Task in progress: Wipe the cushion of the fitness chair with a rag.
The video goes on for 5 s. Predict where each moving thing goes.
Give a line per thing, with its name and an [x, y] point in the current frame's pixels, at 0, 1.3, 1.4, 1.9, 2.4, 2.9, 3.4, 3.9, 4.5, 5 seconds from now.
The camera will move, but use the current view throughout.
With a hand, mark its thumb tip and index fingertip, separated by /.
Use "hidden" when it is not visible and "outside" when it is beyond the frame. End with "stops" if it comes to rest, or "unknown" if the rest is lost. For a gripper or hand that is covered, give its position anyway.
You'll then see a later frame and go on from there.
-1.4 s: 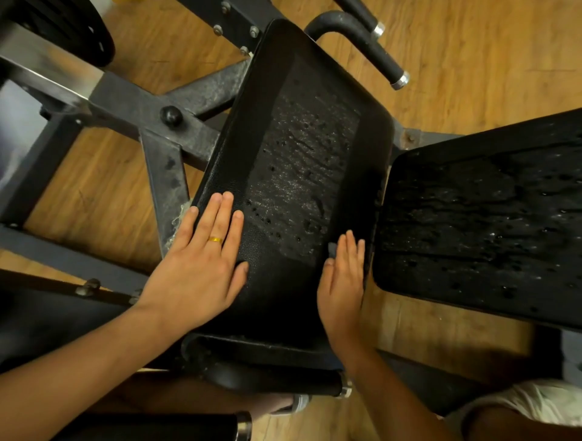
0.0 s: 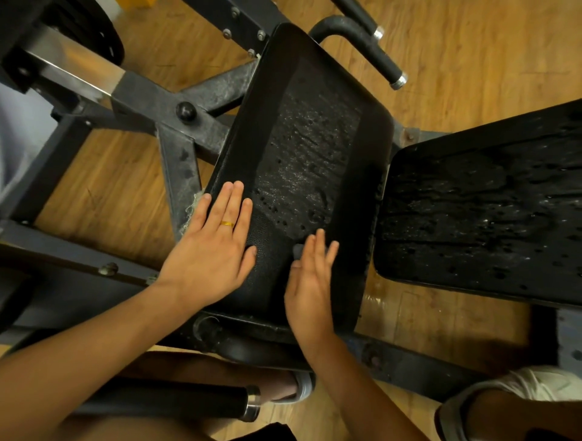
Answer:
small dark gray rag: [298, 251] [332, 231] [331, 229] [336, 216] [338, 206] [347, 166] [355, 137] [361, 112] [360, 110] [333, 203]
right hand: [298, 264]/[314, 234] [331, 238]/[347, 215] [332, 234]/[345, 211] [337, 220]/[351, 201] [340, 211]/[352, 191] [348, 172]/[359, 155] [358, 142]/[366, 132] [365, 114]/[364, 112] [362, 115]/[363, 108] [337, 211]/[344, 193]

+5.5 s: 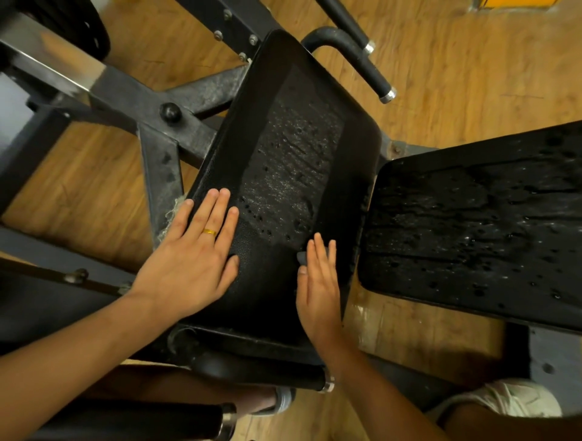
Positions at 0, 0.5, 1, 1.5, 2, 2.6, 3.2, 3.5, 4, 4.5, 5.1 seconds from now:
small dark gray rag: [302, 257] [271, 272] [247, 260] [246, 256] [268, 261] [293, 267] [317, 226] [316, 222] [338, 164] [312, 230] [294, 244]
left hand: [236, 251]/[228, 202] [236, 252]/[228, 202] [234, 251]/[225, 203] [233, 252]/[223, 205] [232, 253]/[221, 201] [234, 254]/[223, 204] [233, 255]/[222, 205] [234, 254]/[223, 205] [236, 253]/[224, 205] [236, 252]/[224, 203] [227, 257]/[194, 209]
right hand: [304, 264]/[313, 239] [280, 276]/[275, 250] [257, 257]/[245, 232] [256, 252]/[242, 228] [246, 246]/[228, 226] [300, 269]/[299, 246] [317, 235]/[333, 215] [318, 230]/[330, 210] [343, 168]/[354, 156] [312, 239]/[327, 217] [299, 252]/[299, 225]

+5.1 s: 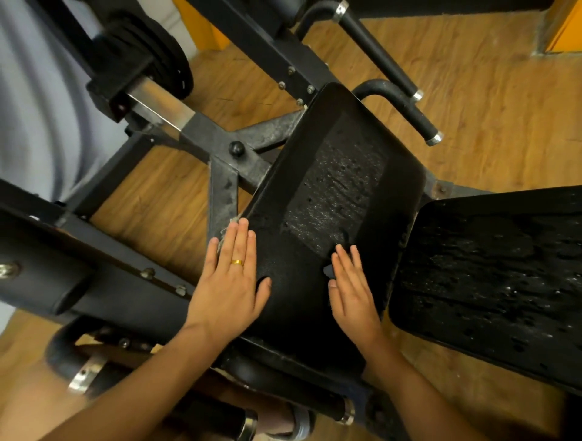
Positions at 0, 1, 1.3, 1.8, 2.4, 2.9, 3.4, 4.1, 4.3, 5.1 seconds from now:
small dark gray rag: [328, 271] [275, 248] [294, 266] [311, 266] hidden hidden hidden hidden hidden hidden
left hand: [267, 274]/[245, 229] [266, 274]/[246, 230] [264, 275]/[246, 231] [289, 267]/[271, 225] [318, 271]/[310, 229] [295, 241]/[279, 205] [277, 221]/[279, 191] [286, 208]/[292, 178] [301, 178]/[303, 152] [305, 171]/[307, 144]
right hand: [332, 279]/[335, 254] [285, 251]/[276, 224] [300, 269]/[296, 241] [303, 282]/[332, 242] [364, 277]/[376, 258] [364, 277]/[374, 258] [363, 276]/[373, 257] [357, 275]/[373, 254] [353, 275]/[370, 252] [358, 263]/[373, 241]

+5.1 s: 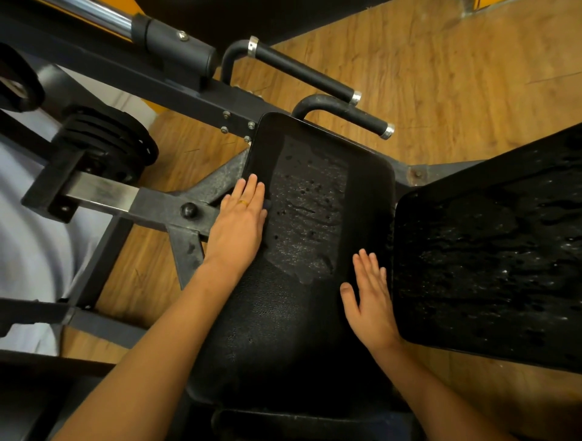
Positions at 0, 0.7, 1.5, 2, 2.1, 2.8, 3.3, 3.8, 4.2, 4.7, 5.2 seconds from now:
small dark gray rag: hidden hidden hidden [292, 135] [292, 136] [288, 139] hidden hidden hidden hidden [332, 291]
left hand: [261, 210]/[256, 183] [261, 198]/[262, 170] [264, 185]/[270, 156] [285, 133]/[285, 110] [283, 136]/[285, 112] [281, 140]/[281, 116] [250, 248]/[259, 211] [261, 274]/[266, 235] [262, 293]/[265, 249] [297, 300]/[303, 258] [324, 307]/[316, 265]

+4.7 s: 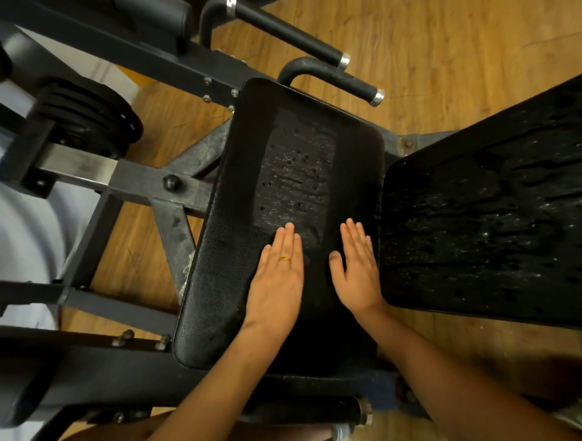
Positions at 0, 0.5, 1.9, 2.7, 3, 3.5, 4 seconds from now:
small dark gray rag: hidden [318, 259] [321, 254] [331, 201] [328, 214] [330, 185] [330, 174]
left hand: [284, 270]/[290, 228] [311, 275]/[303, 234] [245, 274]/[232, 235] stops
right hand: [337, 251]/[345, 224] [345, 254]/[345, 230] [312, 267]/[322, 238] [334, 208]/[340, 187] [332, 222]/[338, 198] [332, 191]/[341, 169] [333, 180]/[340, 156]

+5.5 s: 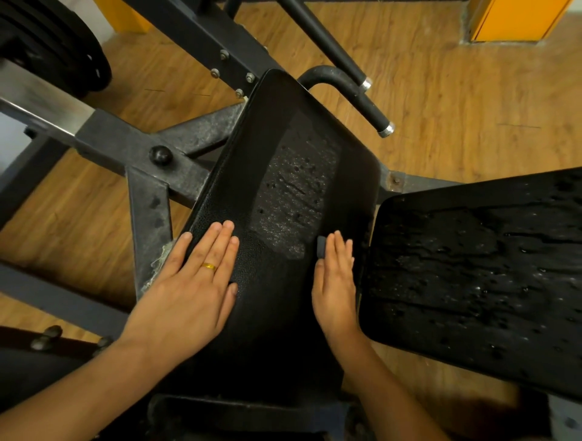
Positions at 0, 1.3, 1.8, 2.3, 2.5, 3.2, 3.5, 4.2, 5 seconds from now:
small dark gray rag: [322, 246] [261, 252] [280, 258] [256, 260] [237, 261] [224, 212] [234, 155] [246, 132] [239, 180]
left hand: [232, 282]/[227, 234] [231, 280]/[228, 232] [231, 279]/[229, 232] [223, 286]/[215, 237] [205, 306]/[199, 252] [207, 303]/[200, 251] [221, 310]/[222, 259] stops
right hand: [325, 258]/[337, 232] [265, 269]/[277, 233] [281, 273]/[296, 239] [265, 272]/[265, 237] [250, 272]/[250, 235] [229, 225]/[237, 189] [239, 166]/[257, 137] [251, 143]/[268, 117] [242, 191]/[256, 160]

